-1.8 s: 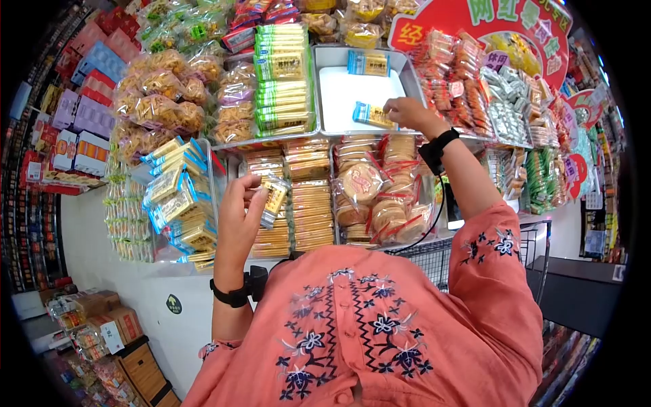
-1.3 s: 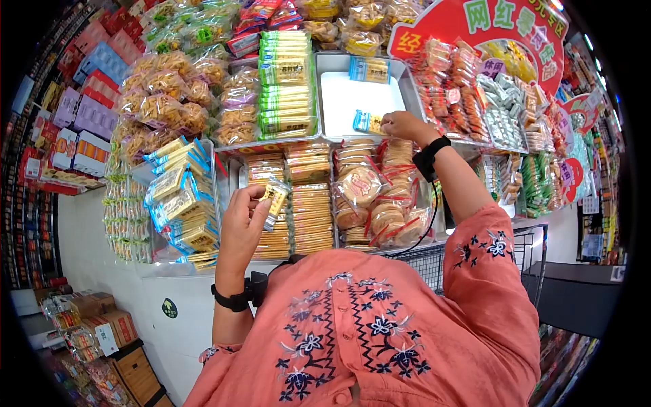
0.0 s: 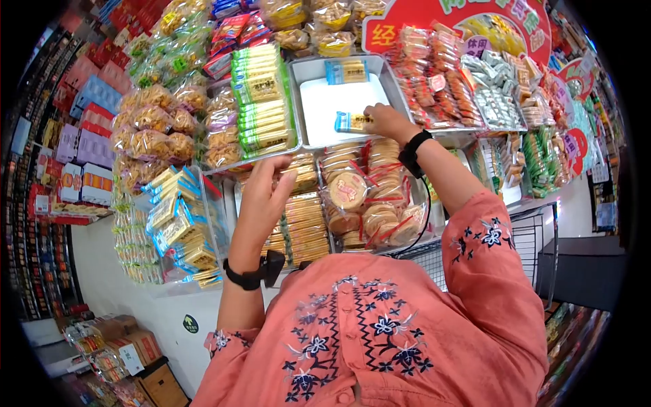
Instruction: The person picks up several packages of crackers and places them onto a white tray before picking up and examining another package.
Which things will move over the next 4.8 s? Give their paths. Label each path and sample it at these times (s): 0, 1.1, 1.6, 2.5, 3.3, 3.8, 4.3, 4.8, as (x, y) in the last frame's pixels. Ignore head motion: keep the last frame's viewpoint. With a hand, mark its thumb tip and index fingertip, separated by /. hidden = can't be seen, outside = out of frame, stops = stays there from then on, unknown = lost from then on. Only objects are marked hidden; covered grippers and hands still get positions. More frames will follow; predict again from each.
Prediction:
blue-edged soda cracker pack: (355, 123) (353, 127) (353, 129) (362, 127) (330, 182) (302, 229) (304, 236) (304, 236)
blue-edged soda cracker pack: (347, 71) (348, 71) (352, 75) (355, 100) (309, 172) (288, 206) (294, 203) (301, 201)
left hand: (291, 174)/(287, 162) (344, 75)/(324, 71) (350, 80)/(336, 76) (341, 99)/(342, 97) (305, 187)/(292, 167) (287, 216)/(271, 199) (284, 211)/(266, 192) (294, 193)/(284, 177)
right hand: (366, 126)/(367, 115) (368, 128)/(371, 111) (370, 125)/(369, 116) (384, 127)/(384, 113) (336, 191)/(334, 177) (367, 115)/(365, 111) (373, 119)/(382, 110) (366, 122)/(381, 109)

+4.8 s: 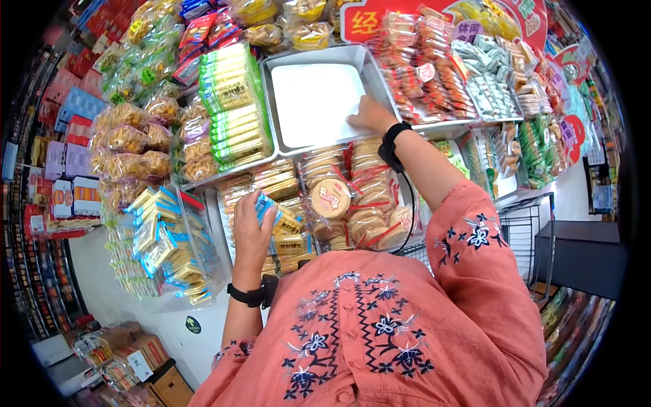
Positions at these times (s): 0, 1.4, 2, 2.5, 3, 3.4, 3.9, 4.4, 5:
flat white tray board: (319, 104) (346, 66) (357, 52) (357, 57) (354, 63) (356, 64) (354, 65) (349, 81) (335, 94)
white cross-shaped divider: hidden (338, 114) (328, 106) (330, 104) (333, 103) (333, 101) (346, 106) (346, 106) hidden
left hand: (272, 209)/(260, 192) (292, 171)/(286, 159) (317, 128)/(312, 123) (314, 130)/(309, 125) (315, 126)/(309, 121) (315, 123)/(310, 117) (301, 97)/(297, 98) (287, 98)/(300, 100) (294, 121)/(280, 116)
right hand: (348, 120)/(365, 103) (423, 65)/(414, 57) (440, 72)/(430, 65) (437, 76)/(426, 69) (434, 77)/(423, 70) (434, 76)/(423, 70) (433, 77)/(422, 71) (428, 80)/(418, 71) (401, 98)/(398, 90)

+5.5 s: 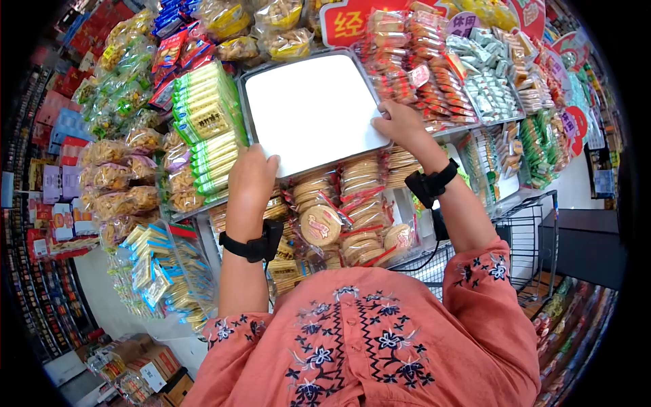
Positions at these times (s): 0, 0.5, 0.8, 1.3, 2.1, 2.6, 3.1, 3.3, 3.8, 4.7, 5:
left hand: (274, 157)/(260, 159) (279, 151)/(264, 150) (287, 149)/(271, 150) (298, 152)/(279, 152) (295, 148)/(275, 158) (297, 151)/(276, 156) (316, 147)/(303, 150) (320, 145)/(303, 155) (334, 140)/(318, 143) (307, 195)/(298, 175) (256, 257)/(249, 242)
right hand: (374, 120)/(383, 114) (360, 122)/(371, 120) (355, 126)/(361, 122) (357, 129)/(360, 127) (359, 129)/(361, 127) (359, 130)/(360, 126) (347, 145)/(351, 138) (342, 146)/(348, 145) (345, 144)/(351, 143) (349, 192)/(348, 196) unknown

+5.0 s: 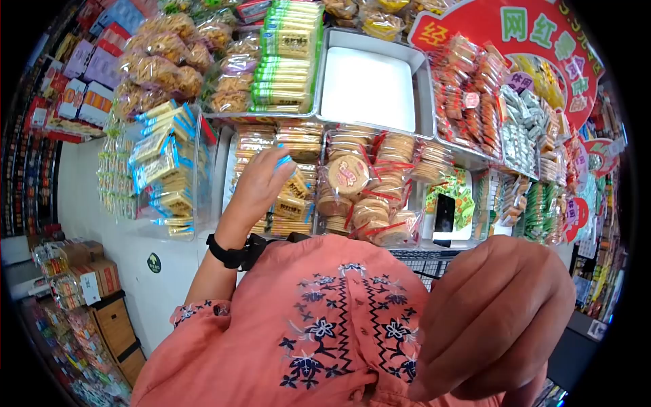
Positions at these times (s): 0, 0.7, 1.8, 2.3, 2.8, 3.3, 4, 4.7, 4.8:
blue-edged soda cracker pack: (291, 209) (291, 209) (291, 209) (288, 212) (289, 193) (322, 184) (321, 171) (281, 179) (281, 180)
blue-edged soda cracker pack: (294, 179) (294, 179) (275, 168) (279, 162) (288, 165) (318, 155) (307, 135) (362, 120) (373, 112)
left hand: (291, 167)/(287, 153) (226, 206)/(226, 194) (270, 208)/(258, 187) (270, 206)/(264, 195) (255, 178)/(257, 171) (293, 165)/(292, 154) (290, 157)/(287, 154) (259, 177)/(258, 174) (258, 177)/(255, 175)
right hand: outside/(471, 385) (218, 321)/(226, 300) (277, 184)/(288, 167) (279, 174)/(290, 159) (290, 162)/(289, 162) (321, 154)/(317, 152) (321, 142)/(311, 138) (376, 119)/(365, 114) (386, 111)/(376, 105)

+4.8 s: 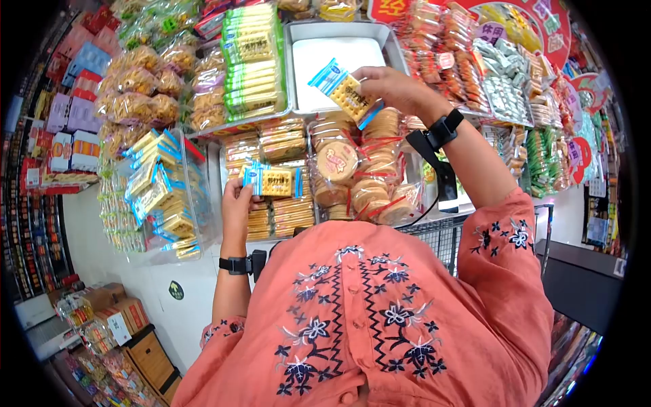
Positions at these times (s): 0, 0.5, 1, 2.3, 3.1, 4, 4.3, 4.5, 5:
blue-edged soda cracker pack: (274, 181) (277, 182) (273, 179) (286, 171) (287, 156) (344, 66) (349, 73) (348, 75) (341, 73)
blue-edged soda cracker pack: (346, 94) (354, 75) (358, 76) (352, 89) stops
left hand: (250, 184)/(248, 182) (257, 185)/(250, 183) (243, 179)/(246, 179) (260, 169)/(262, 170) (257, 156)/(260, 154) (254, 147)/(259, 143) (256, 161)/(260, 159) (257, 166)/(260, 163) (246, 174)/(242, 171)
right hand: (358, 89)/(347, 86) (362, 70)/(354, 67) (366, 69)/(358, 66) (362, 80)/(356, 80) (356, 58)/(356, 57) (351, 78)/(357, 58) (355, 81)/(361, 65) (353, 84)/(359, 67) (331, 79)/(334, 62)

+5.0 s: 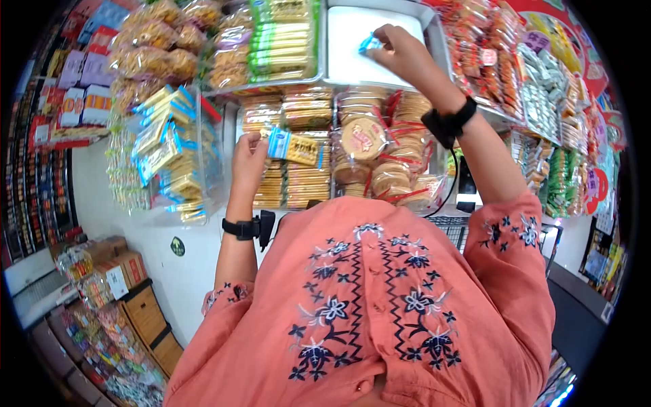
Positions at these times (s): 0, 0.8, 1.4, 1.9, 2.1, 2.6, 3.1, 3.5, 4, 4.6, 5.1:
blue-edged soda cracker pack: (295, 149) (284, 145) (380, 41) (384, 50) (383, 51) (377, 55) stops
silver-edged cracker pack: hidden (262, 142) (267, 147) (267, 152) (266, 150) (260, 159) stops
blue-edged soda cracker pack: (151, 134) (151, 134) (151, 134) (151, 134) (151, 134) (151, 134) (154, 134) (156, 124) (143, 138) (162, 137) (195, 120)
left hand: (264, 139)/(260, 135) (266, 167)/(247, 147) (266, 170)/(249, 149) (269, 173)/(251, 154) (267, 171)/(250, 153) (134, 174)/(123, 165) (141, 161)/(132, 138) (131, 145)/(129, 135) (105, 156)/(120, 147) (118, 149)/(136, 146) (140, 130)/(160, 125)
right hand: (370, 52)/(375, 35) (304, 155)/(300, 141) (393, 59)/(399, 39) (396, 63)/(399, 44) (397, 56)/(403, 33) (291, 114)/(287, 99) (206, 165)/(208, 146) (195, 161)/(199, 143) (154, 154)/(162, 139) (169, 143)/(172, 138) (206, 125)/(209, 121)

